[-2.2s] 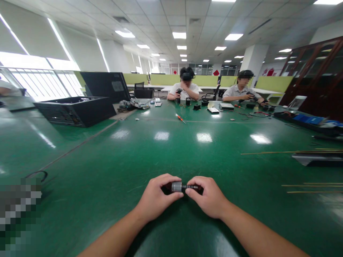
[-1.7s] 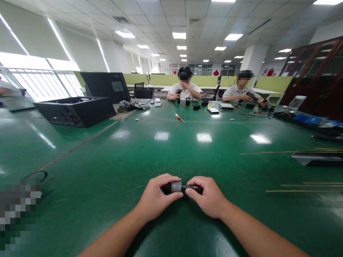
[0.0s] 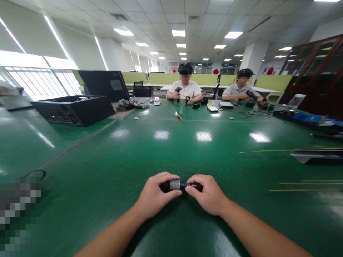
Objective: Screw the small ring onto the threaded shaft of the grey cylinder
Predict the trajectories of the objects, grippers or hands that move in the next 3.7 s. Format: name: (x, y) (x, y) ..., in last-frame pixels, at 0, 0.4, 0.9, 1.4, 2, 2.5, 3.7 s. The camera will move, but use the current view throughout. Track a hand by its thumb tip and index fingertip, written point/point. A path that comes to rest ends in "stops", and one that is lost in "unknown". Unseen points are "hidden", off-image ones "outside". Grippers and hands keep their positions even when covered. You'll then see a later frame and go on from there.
grey cylinder with threaded shaft: (176, 185) (176, 185) (176, 185) (176, 184) (175, 184) (175, 183) (171, 180)
left hand: (181, 192)/(181, 181) (180, 193)/(180, 181) (180, 192)/(180, 181) (180, 192)/(180, 181) (180, 191)/(180, 180) (180, 191)/(179, 180) (177, 185)/(175, 176)
right hand: (187, 189)/(186, 190) (187, 189)/(186, 190) (187, 189)/(186, 190) (188, 188)/(187, 189) (187, 190)/(184, 188) (187, 187)/(186, 188) (195, 174)/(194, 182)

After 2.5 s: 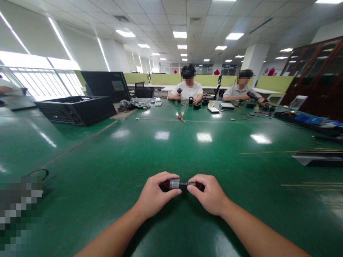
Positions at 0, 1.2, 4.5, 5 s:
right hand: (188, 187)/(187, 188) (196, 174)/(195, 182) (187, 221)/(175, 217) (186, 221)/(174, 215)

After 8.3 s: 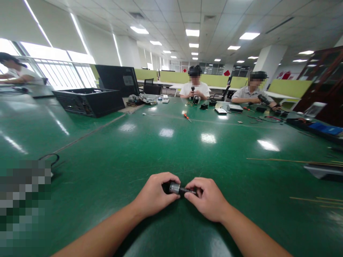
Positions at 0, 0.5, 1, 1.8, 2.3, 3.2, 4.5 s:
grey cylinder with threaded shaft: (176, 188) (176, 186) (175, 187) (175, 184) (174, 184) (173, 183) (171, 179)
left hand: (177, 195)/(180, 187) (177, 193)/(180, 186) (177, 193)/(180, 184) (177, 191)/(179, 182) (177, 190)/(179, 181) (176, 190)/(178, 180) (174, 186)/(175, 176)
right hand: (187, 195)/(186, 194) (188, 193)/(187, 192) (188, 192)/(187, 191) (189, 190)/(186, 188) (188, 191)/(186, 188) (188, 189)/(186, 187) (189, 186)/(187, 185)

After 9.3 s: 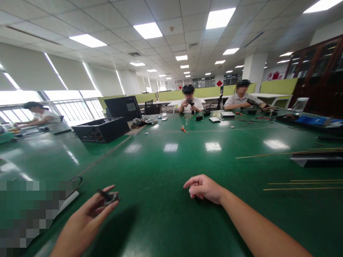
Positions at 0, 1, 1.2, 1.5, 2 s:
grey cylinder with threaded shaft: (110, 197) (181, 189) stops
left hand: (125, 198)/(124, 185) (183, 194)/(184, 184) (183, 194)/(184, 187) stops

